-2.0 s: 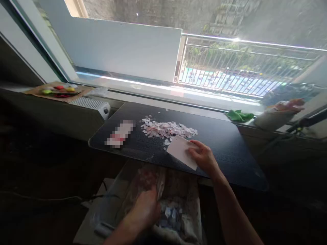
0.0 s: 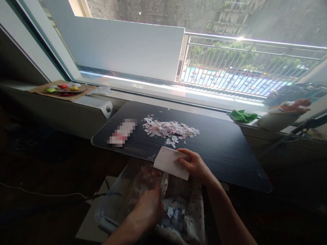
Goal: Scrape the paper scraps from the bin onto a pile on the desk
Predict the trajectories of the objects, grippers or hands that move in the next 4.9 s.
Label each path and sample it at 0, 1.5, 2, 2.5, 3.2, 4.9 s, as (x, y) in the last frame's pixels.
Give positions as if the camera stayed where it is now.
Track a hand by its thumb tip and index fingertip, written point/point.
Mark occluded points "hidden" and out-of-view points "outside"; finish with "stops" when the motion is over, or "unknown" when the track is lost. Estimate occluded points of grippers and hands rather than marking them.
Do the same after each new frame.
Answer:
white plastic scraper: (171, 163) (189, 154) (176, 148) (179, 147) (174, 153) (189, 153)
right hand: (180, 158)/(177, 151) (197, 150)/(195, 144) (184, 146)/(183, 139) (186, 146)/(185, 138) (181, 150)/(180, 143) (196, 150)/(195, 144)

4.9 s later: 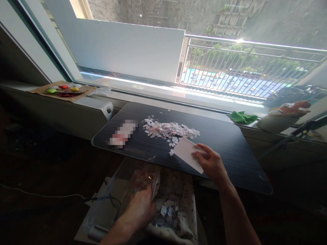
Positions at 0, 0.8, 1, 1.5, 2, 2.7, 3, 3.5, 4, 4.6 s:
white plastic scraper: (189, 154) (189, 156) (193, 158) (195, 156) (189, 163) (183, 160) (185, 161) (199, 150) (191, 147) (190, 149)
large clear plastic bin: hidden (142, 209) (140, 210) (135, 207) (140, 197) (142, 198) (142, 199) (145, 202) stops
small clear plastic container: hidden (143, 184) (142, 184) (136, 185) (137, 180) (139, 179) (138, 180) (149, 181) stops
right hand: (196, 152)/(195, 145) (198, 154)/(196, 147) (200, 155)/(199, 148) (202, 154)/(201, 147) (196, 158)/(192, 152) (190, 155)/(187, 149) (191, 157)/(188, 151) (206, 149)/(207, 144) (198, 146)/(198, 141) (197, 148)/(196, 143)

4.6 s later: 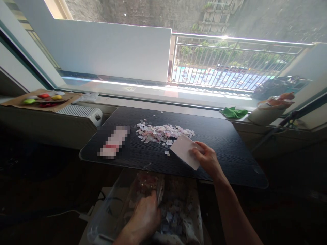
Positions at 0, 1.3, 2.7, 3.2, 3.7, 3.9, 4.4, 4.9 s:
white plastic scraper: (186, 151) (181, 165) (177, 149) (177, 146) (182, 147) (181, 151) (181, 152) (185, 151)
large clear plastic bin: (147, 213) (139, 214) (152, 214) stops
small clear plastic container: (148, 190) (139, 190) (152, 189) stops
left hand: (154, 210)/(156, 200) (143, 206)/(146, 202) (157, 212)/(159, 199) stops
right hand: (194, 149)/(192, 144) (186, 160)/(183, 154) (185, 146)/(184, 140) (184, 145)/(183, 139) (190, 144)/(188, 138) (188, 147)/(187, 141) (189, 148)/(187, 143) (193, 149)/(192, 143)

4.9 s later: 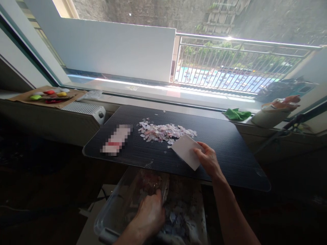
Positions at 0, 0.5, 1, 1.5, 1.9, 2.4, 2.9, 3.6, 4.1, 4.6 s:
white plastic scraper: (187, 151) (182, 153) (181, 154) (182, 155) (179, 154) (179, 155) (174, 154) (177, 149) (179, 145) (171, 145)
right hand: (195, 149)/(194, 143) (190, 149)/(188, 144) (189, 150)/(187, 145) (189, 151)/(187, 146) (186, 150)/(185, 145) (186, 151)/(184, 146) (181, 150)/(179, 145) (184, 146)/(183, 141) (187, 144)/(186, 138) (179, 142)/(177, 136)

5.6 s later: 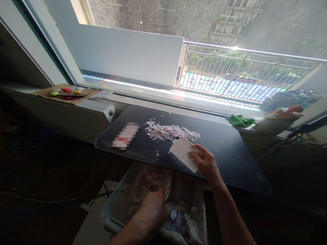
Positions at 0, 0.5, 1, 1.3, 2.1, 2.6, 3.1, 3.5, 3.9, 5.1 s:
white plastic scraper: (185, 154) (181, 157) (171, 151) (173, 152) (167, 152) (169, 155) (161, 151) (143, 140) (138, 145) (187, 152)
large clear plastic bin: (155, 208) (154, 207) (156, 206) (155, 206) (156, 206) (155, 207) (155, 206) (140, 201) (128, 194) (153, 205)
small clear plastic container: (154, 185) (154, 185) (155, 184) (154, 184) (155, 183) (155, 184) (154, 183) (138, 181) (127, 176) (153, 184)
left hand: (159, 205)/(161, 195) (160, 205)/(162, 195) (160, 204)/(162, 195) (160, 203)/(162, 194) (160, 203)/(162, 196) (160, 204)/(163, 195) (159, 205)/(162, 195) (142, 201)/(146, 191) (131, 192)/(136, 186) (157, 205)/(160, 194)
right hand: (191, 153)/(191, 146) (189, 156)/(188, 149) (179, 150)/(177, 145) (181, 151)/(179, 147) (174, 151)/(172, 147) (177, 154)/(175, 149) (170, 150)/(168, 144) (151, 138)/(150, 134) (149, 141)/(146, 137) (192, 150)/(192, 143)

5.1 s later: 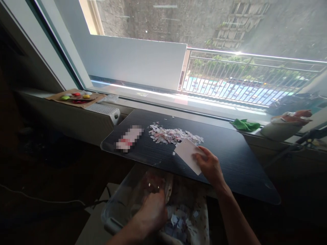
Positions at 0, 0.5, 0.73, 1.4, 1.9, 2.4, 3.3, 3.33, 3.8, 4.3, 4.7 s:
white plastic scraper: (190, 156) (198, 157) (194, 160) (204, 159) (202, 158) (202, 158) (202, 158) (202, 158) (202, 158) (205, 161) (203, 162)
small white paper scrap: (174, 154) (177, 157) (175, 158) (174, 160) (174, 160) (176, 158) (181, 153) stops
right hand: (195, 154)/(195, 147) (205, 156)/(203, 151) (201, 158)/(200, 153) (209, 156)/(210, 151) (175, 160)/(174, 162) (176, 160)/(176, 163) (181, 153)/(180, 153) (181, 152)/(179, 152) (197, 152)/(196, 149) (204, 165)/(211, 155) (204, 167)/(213, 154)

